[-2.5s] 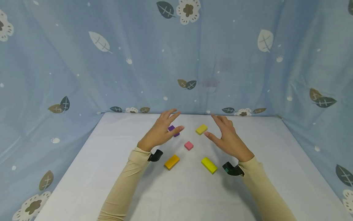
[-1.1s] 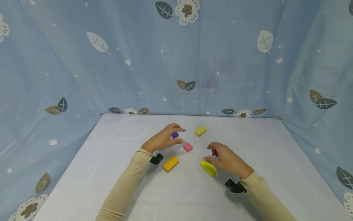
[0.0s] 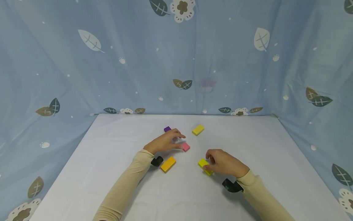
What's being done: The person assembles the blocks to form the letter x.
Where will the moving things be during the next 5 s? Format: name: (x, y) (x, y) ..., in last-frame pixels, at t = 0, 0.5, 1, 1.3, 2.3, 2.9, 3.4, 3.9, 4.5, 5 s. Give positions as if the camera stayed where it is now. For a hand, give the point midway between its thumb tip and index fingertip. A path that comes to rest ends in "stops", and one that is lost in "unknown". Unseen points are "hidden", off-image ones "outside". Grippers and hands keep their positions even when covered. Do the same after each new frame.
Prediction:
right hand: (205, 167) (205, 169) (205, 171) (206, 171) (207, 173) (207, 174) (207, 173) (206, 172) (205, 170) (204, 169)

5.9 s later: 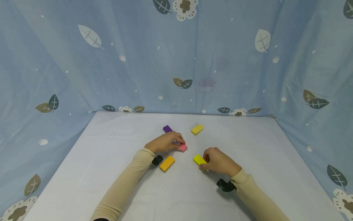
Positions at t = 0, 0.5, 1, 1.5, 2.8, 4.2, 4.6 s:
bright yellow rectangular block: (201, 162) (200, 161) (199, 160) (197, 160) (195, 158) (191, 154) (190, 154)
right hand: (201, 168) (200, 167) (199, 166) (198, 165) (195, 163) (191, 160) (190, 160)

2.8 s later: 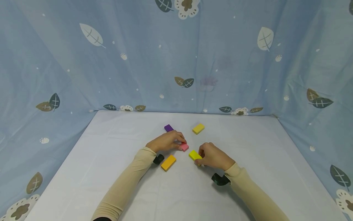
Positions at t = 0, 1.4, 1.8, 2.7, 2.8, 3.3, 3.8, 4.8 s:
bright yellow rectangular block: (196, 158) (193, 153) stops
right hand: (197, 162) (193, 159) stops

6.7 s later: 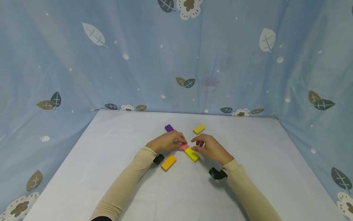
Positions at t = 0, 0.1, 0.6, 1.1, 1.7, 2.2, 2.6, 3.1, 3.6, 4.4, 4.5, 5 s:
left hand: (184, 148) (184, 148) (183, 148) (183, 148) (183, 148) (183, 148) (184, 148) (184, 148) (184, 148) (182, 141) (181, 139) (175, 139)

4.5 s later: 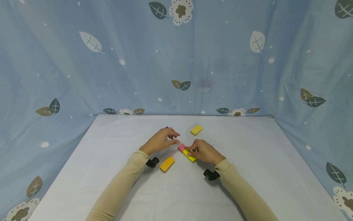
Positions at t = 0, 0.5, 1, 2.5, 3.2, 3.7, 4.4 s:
left hand: (178, 140) (172, 140) (169, 147) (167, 168) stops

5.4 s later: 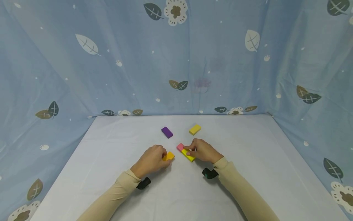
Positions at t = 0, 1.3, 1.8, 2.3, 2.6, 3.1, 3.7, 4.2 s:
orange rectangular block: (168, 158) (171, 154) stops

